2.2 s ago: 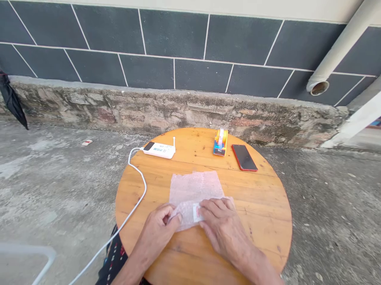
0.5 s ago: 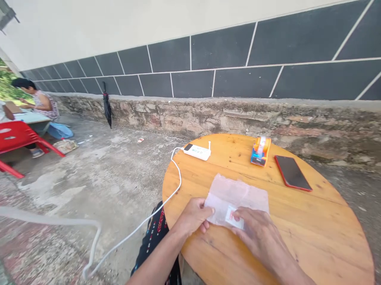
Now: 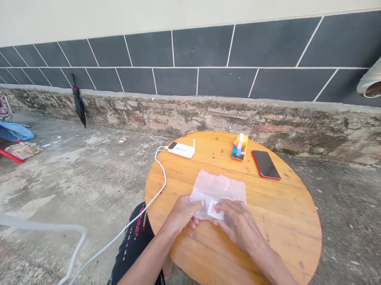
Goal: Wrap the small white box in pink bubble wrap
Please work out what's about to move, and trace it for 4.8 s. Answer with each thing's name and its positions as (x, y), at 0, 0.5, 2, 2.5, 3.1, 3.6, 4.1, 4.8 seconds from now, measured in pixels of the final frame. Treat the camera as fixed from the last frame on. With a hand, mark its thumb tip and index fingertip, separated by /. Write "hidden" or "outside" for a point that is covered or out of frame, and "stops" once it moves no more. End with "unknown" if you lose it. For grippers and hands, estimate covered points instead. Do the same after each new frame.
pink bubble wrap sheet: (218, 195) (221, 193) (223, 193) (223, 192) (227, 191) (226, 191) (224, 191) (227, 200)
left hand: (206, 201)/(203, 208) (206, 204)/(206, 207) (207, 203)/(208, 204) (208, 201)/(207, 206) (212, 212)/(217, 213) (213, 216)/(221, 217) (216, 220)/(223, 221) (217, 217)/(222, 225)
right hand: (219, 219)/(215, 212) (219, 220)/(215, 213) (217, 220)/(215, 214) (219, 221)/(215, 213) (218, 221)/(217, 215) (221, 221)/(220, 186) (222, 221)/(218, 187) (240, 222)/(237, 204)

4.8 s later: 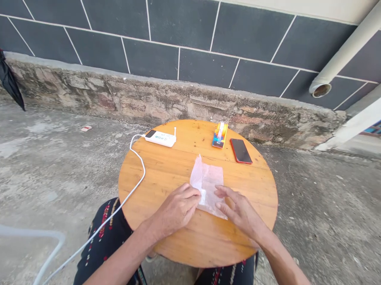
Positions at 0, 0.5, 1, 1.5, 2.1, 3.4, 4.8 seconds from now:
pink bubble wrap sheet: (208, 184) (207, 182) (209, 186) (209, 184) (208, 183) (201, 181) (197, 178)
left hand: (198, 202)/(202, 208) (197, 201)/(203, 205) (199, 205)/(204, 207) (199, 204)/(203, 209) (199, 203)/(204, 209) (190, 204)/(203, 191) (190, 196)/(197, 195)
right hand: (219, 203)/(216, 187) (212, 197)/(207, 186) (229, 204)/(227, 200) (222, 209)/(226, 209) (222, 207)/(225, 201) (204, 190)/(204, 197) (199, 200)/(196, 195)

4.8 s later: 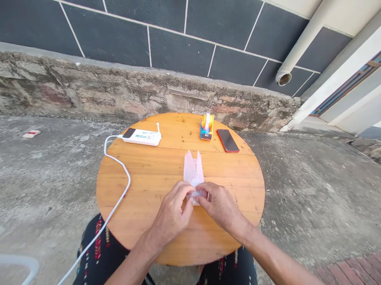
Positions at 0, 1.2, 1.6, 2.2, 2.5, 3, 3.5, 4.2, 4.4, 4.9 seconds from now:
left hand: (189, 198)/(196, 195) (193, 194)/(199, 184) (191, 196)/(197, 178) (191, 196)/(201, 183) (191, 196)/(202, 184) (191, 196)/(201, 187) (192, 196)/(201, 187) (191, 195)/(202, 189) stops
right hand: (198, 198)/(195, 194) (203, 200)/(197, 192) (203, 201)/(195, 192) (202, 201)/(196, 182) (202, 200)/(197, 180) (209, 205)/(205, 186) (207, 204)/(201, 187) (205, 204)/(199, 188) stops

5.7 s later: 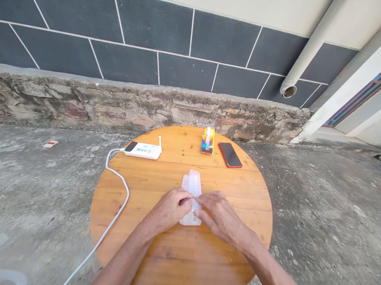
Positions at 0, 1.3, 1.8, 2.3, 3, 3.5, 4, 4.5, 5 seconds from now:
pink bubble wrap sheet: (192, 198) (189, 199) (189, 197) (188, 194) (188, 192) (189, 189) (188, 190) (187, 197) (185, 199)
small white box: (192, 215) (191, 214) (190, 208) (189, 204) (188, 199) (189, 196) (188, 194) (188, 207) (187, 210)
left hand: (188, 201)/(198, 206) (186, 199)/(198, 200) (185, 190)/(186, 203) (185, 211)/(190, 188) (189, 206)/(194, 196) (187, 186)/(191, 190) (187, 185)/(189, 189) (181, 216)/(195, 202) (173, 203)/(179, 189)
right hand: (197, 211)/(195, 208) (197, 209)/(193, 201) (194, 197)/(193, 202) (194, 194)/(198, 206) (189, 209)/(185, 193) (189, 194)/(187, 189) (190, 190)/(189, 188) (196, 216)/(189, 201) (196, 217)/(188, 204)

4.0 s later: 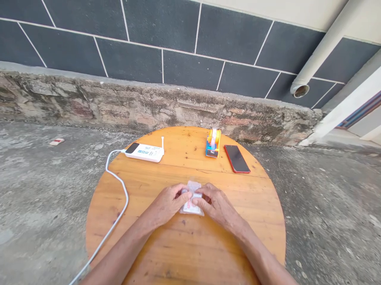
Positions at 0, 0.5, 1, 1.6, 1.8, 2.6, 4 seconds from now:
pink bubble wrap sheet: (192, 199) (191, 208) (189, 210) stops
small white box: (192, 203) (192, 220) (191, 223) (192, 222) (192, 222) (192, 223) (190, 215)
left hand: (191, 194)/(193, 197) (184, 231)/(200, 215) (176, 215)/(182, 198) (184, 197)/(183, 204) (182, 201)/(181, 209) (185, 210)/(184, 225) (180, 201)/(179, 207)
right hand: (194, 200)/(193, 196) (200, 230)/(193, 213) (201, 231)/(192, 216) (201, 233)/(194, 218) (203, 233)/(194, 213) (201, 234)/(190, 205) (193, 231)/(192, 222)

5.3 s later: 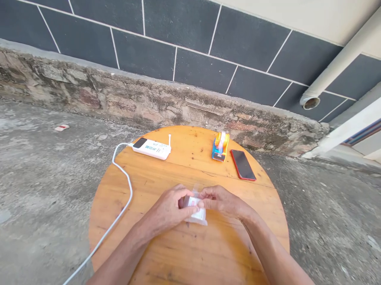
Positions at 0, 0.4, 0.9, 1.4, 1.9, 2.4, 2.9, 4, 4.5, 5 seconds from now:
right hand: (199, 206)/(198, 206) (209, 188)/(206, 199) (206, 195)/(202, 196) (207, 200)/(204, 203) (203, 201)/(198, 201) (204, 203)/(201, 204) (206, 196)/(202, 188) (201, 193)/(200, 201) (201, 199)/(197, 206) (202, 203)/(199, 207)

